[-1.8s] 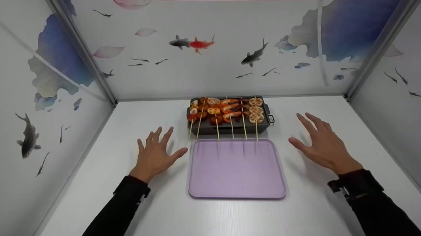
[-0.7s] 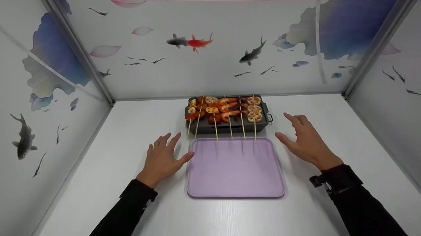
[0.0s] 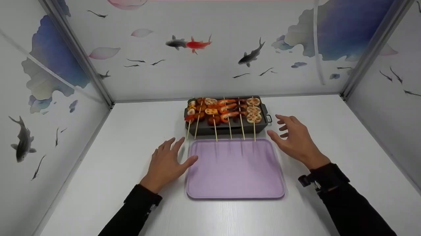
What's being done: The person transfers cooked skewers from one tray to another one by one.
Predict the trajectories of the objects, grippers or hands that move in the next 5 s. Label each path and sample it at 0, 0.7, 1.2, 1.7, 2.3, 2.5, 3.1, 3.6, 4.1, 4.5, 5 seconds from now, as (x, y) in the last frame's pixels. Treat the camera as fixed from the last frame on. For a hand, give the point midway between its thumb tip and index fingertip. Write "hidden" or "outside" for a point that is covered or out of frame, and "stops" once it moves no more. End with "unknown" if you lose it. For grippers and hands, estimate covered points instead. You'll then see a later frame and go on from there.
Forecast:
left hand: (194, 148) (197, 150) (200, 149) (202, 150) (198, 153) (197, 154) (195, 159) stops
right hand: (274, 125) (267, 128) (261, 129) (257, 130) (256, 130) (256, 130) (257, 133) (256, 132) (257, 132) (258, 134) (261, 138)

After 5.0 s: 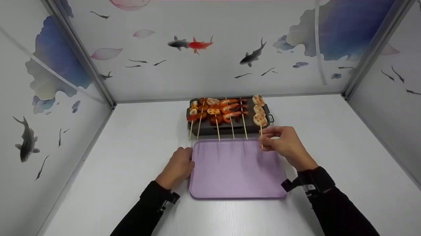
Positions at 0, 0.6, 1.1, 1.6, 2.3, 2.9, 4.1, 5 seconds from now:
lotus root skewer: (260, 119) (260, 125) (256, 129) (249, 134) (242, 142) (236, 150) (220, 159) (209, 166)
right hand: (263, 138) (264, 146) (261, 152) (255, 158) (248, 167) (244, 174) (227, 181) (215, 188)

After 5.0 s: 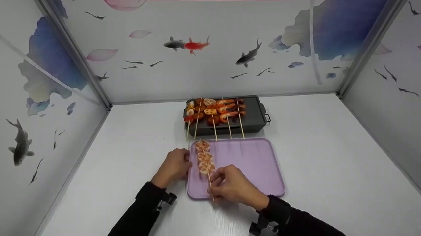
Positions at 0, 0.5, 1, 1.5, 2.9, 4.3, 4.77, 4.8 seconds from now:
lotus root skewer: (207, 167) (208, 167) (204, 170) (201, 172) stops
right hand: (213, 188) (214, 189) (209, 191) (204, 193) (214, 174) (249, 127) stops

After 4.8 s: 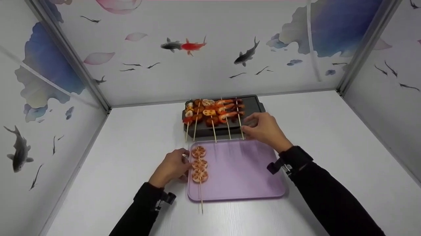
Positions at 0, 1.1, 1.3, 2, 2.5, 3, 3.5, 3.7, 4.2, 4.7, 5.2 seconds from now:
octopus tentacle skewer: (239, 115) (239, 115) (239, 115) (242, 113) (246, 112) (245, 115) (240, 126) (239, 134) (236, 154) (231, 166) (225, 168)
right hand: (246, 126) (244, 128) (244, 128) (248, 127) (251, 125) (250, 129) (248, 145) (247, 154) (247, 174) (242, 186) (236, 187)

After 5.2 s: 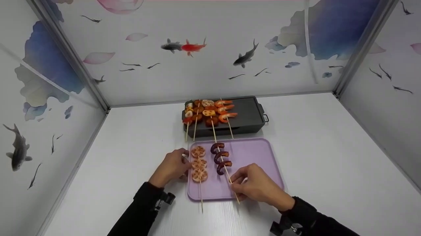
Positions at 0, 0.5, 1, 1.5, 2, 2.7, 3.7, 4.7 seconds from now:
octopus tentacle skewer: (225, 167) (220, 166) (218, 166) (215, 168) stops
right hand: (235, 186) (230, 184) (227, 184) (223, 186) (220, 188) (219, 186) (227, 170) (241, 146)

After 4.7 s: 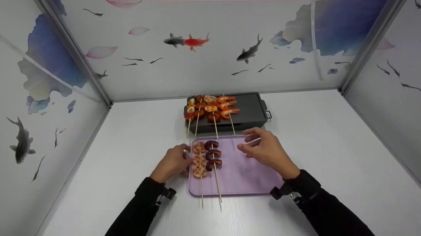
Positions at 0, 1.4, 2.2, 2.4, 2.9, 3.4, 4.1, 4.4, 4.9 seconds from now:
shrimp skewer: (230, 113) (230, 113) (230, 113) (230, 113) (231, 114) (236, 116) (238, 118) (240, 118) (242, 122)
right hand: (242, 142) (237, 124) (235, 126) (236, 126) (237, 127) (242, 130) (244, 132) (246, 135) (248, 140)

